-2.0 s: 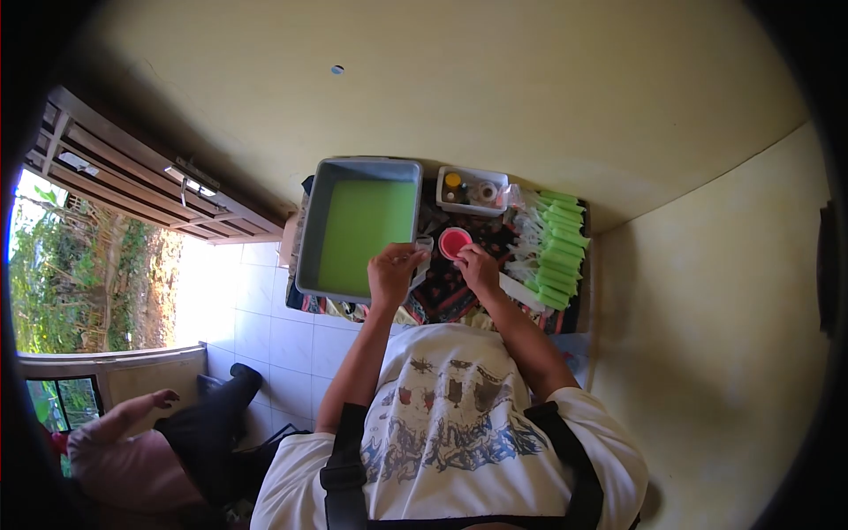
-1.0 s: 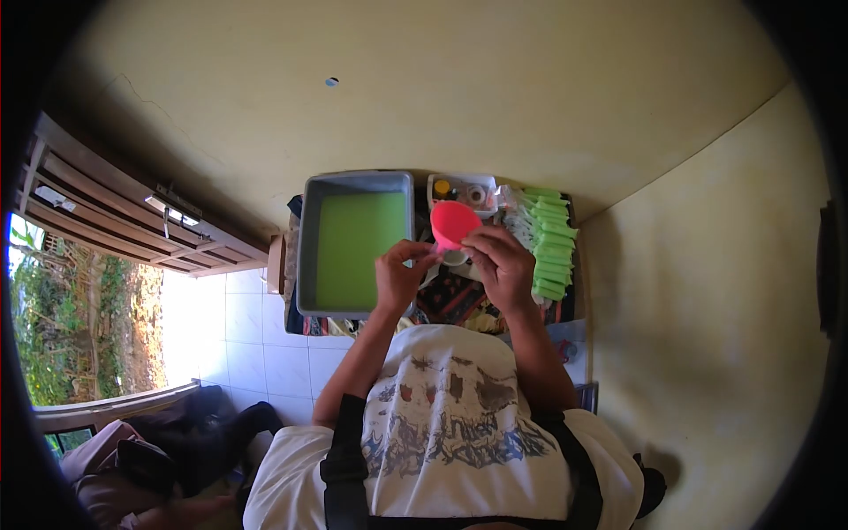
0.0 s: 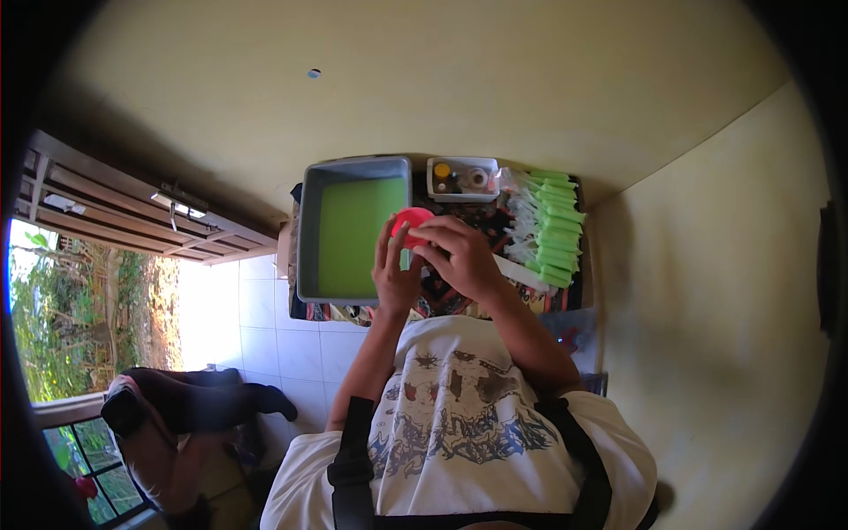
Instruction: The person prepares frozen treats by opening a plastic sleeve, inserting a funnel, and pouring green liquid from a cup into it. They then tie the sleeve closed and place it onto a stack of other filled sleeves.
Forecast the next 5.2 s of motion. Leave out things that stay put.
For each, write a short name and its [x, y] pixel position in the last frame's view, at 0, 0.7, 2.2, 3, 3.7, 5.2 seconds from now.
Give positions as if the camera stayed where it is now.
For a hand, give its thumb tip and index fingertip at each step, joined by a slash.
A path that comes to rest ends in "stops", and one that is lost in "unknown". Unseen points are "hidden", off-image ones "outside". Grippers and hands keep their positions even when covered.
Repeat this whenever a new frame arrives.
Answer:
pink plastic funnel: [413, 225] [325, 254] [446, 228] [484, 226] [465, 210] [430, 200]
white plastic cup: hidden [396, 212] [489, 216] [522, 205] [506, 193] [470, 218]
clear plastic sleeve: [407, 260] [334, 285] hidden hidden [479, 245] [425, 231]
left hand: [419, 248]/[407, 223] [335, 268]/[303, 252] [454, 251]/[446, 218] [497, 244]/[495, 212] [476, 229]/[470, 197] [439, 220]/[414, 184]
right hand: [424, 244]/[420, 233] [398, 228]/[406, 186] [492, 241]/[509, 191] [541, 224]/[534, 183] [528, 215]/[515, 171] [464, 232]/[486, 200]

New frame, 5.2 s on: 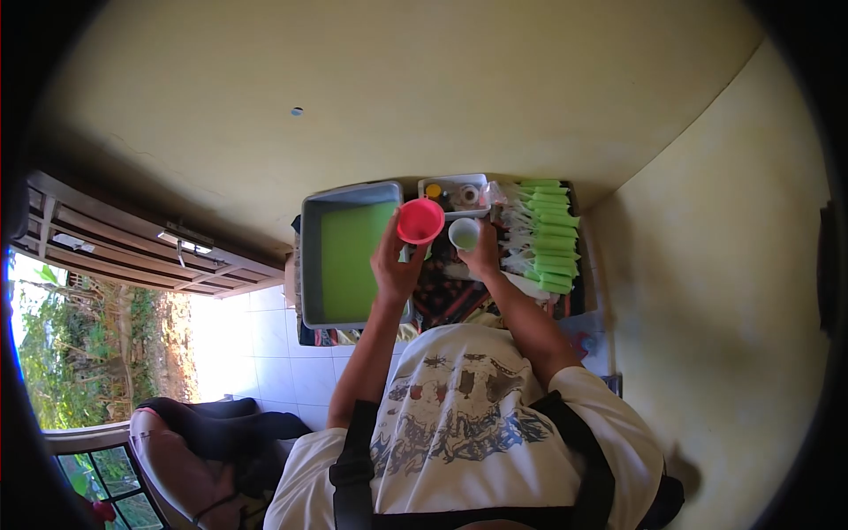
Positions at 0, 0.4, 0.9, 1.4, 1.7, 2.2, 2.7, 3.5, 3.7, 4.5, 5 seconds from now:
pink plastic funnel: [420, 221] [424, 233] [484, 205] [459, 236] stops
clear plastic sleeve: [413, 252] [432, 255] [452, 259] [442, 255] [451, 242] [484, 238] [484, 252] [494, 248] [516, 254] [513, 260] [512, 264]
left hand: [426, 240]/[398, 209] [428, 252]/[397, 217] [443, 248]/[426, 223] [442, 244]/[433, 231] [451, 245]/[443, 219] [476, 246]/[479, 236] [471, 249]/[467, 236] [494, 267]/[492, 277] [509, 267]/[503, 268] [508, 260]/[503, 259] [509, 264]/[515, 252]
right hand: [459, 249]/[476, 215] [454, 257]/[477, 210] [477, 220]/[500, 177] [446, 268]/[445, 235] [453, 226]/[446, 226] [492, 227]/[483, 235] [492, 225]/[488, 228] [525, 261]/[519, 260] [518, 251]/[518, 245] [511, 264]/[517, 255] [512, 256]/[510, 251]

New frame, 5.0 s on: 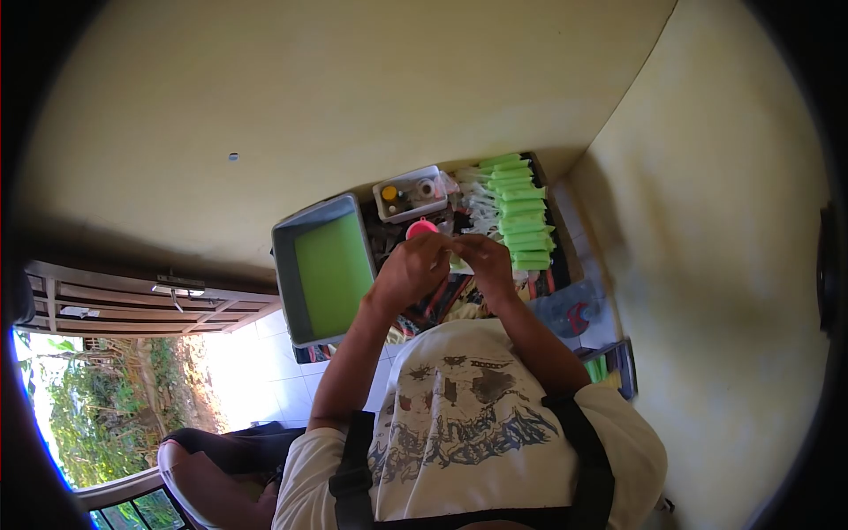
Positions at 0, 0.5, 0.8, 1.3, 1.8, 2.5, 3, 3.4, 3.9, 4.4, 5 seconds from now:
clear plastic sleeve: [453, 257] [443, 263] [441, 259] [428, 263] [431, 273] [425, 273] [490, 247] [513, 237] [511, 229] hidden hidden
clear plastic sleeve: hidden hidden hidden hidden hidden hidden hidden hidden [475, 264] [484, 267] [418, 266]
left hand: [446, 258]/[449, 245] [436, 252]/[431, 241] [429, 254]/[427, 243] [422, 263]/[426, 266] [419, 263]/[423, 266] [423, 272]/[421, 268] [465, 246]/[465, 241] [473, 262]/[470, 255] [436, 266]/[433, 257] [384, 282]/[385, 273] [377, 287]/[379, 279]
right hand: [453, 248]/[454, 243] [439, 256]/[438, 246] [441, 252]/[440, 247] [435, 259]/[432, 256] [427, 257]/[428, 253] [425, 250]/[425, 247] [495, 253]/[496, 238] [521, 243]/[519, 229] [508, 246]/[507, 234] [441, 268]/[439, 266] [422, 266]/[426, 260]

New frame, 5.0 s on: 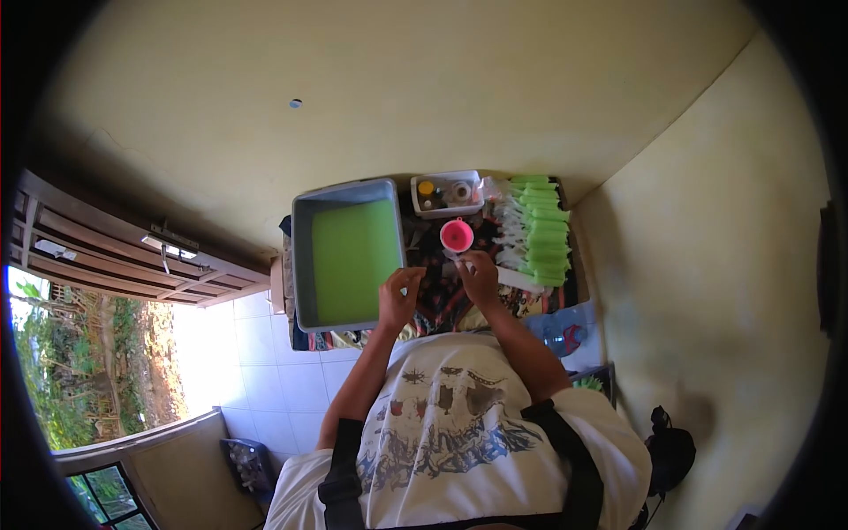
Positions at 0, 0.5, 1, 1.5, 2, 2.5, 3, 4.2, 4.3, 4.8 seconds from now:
pink plastic funnel: [456, 236] [456, 236] [456, 236] [456, 236] [455, 236] [458, 230] [450, 225] [384, 248] [372, 256] [316, 278]
white plastic cup: hidden hidden hidden hidden hidden hidden [438, 253] [460, 233] [456, 236] [368, 221]
clear plastic sleeve: [456, 262] [464, 255] [444, 264] [441, 277] [431, 271] [420, 261] [418, 266] [392, 279] [381, 287] [324, 305]
left hand: [419, 276]/[421, 268] [456, 239]/[451, 234] [440, 259]/[432, 256] [438, 270]/[430, 267] [428, 262]/[423, 259] [421, 253]/[418, 246] [421, 258]/[417, 251] [398, 264]/[378, 244] [388, 272]/[366, 252] [328, 295]/[301, 274]
right hand: [458, 264]/[462, 259] [465, 249]/[462, 243] [473, 252]/[479, 247] [463, 254]/[469, 239] [455, 254]/[459, 247] [469, 255]/[471, 244] [456, 253]/[459, 241] [451, 242]/[462, 206] [461, 259]/[475, 213] [375, 236]/[375, 200]

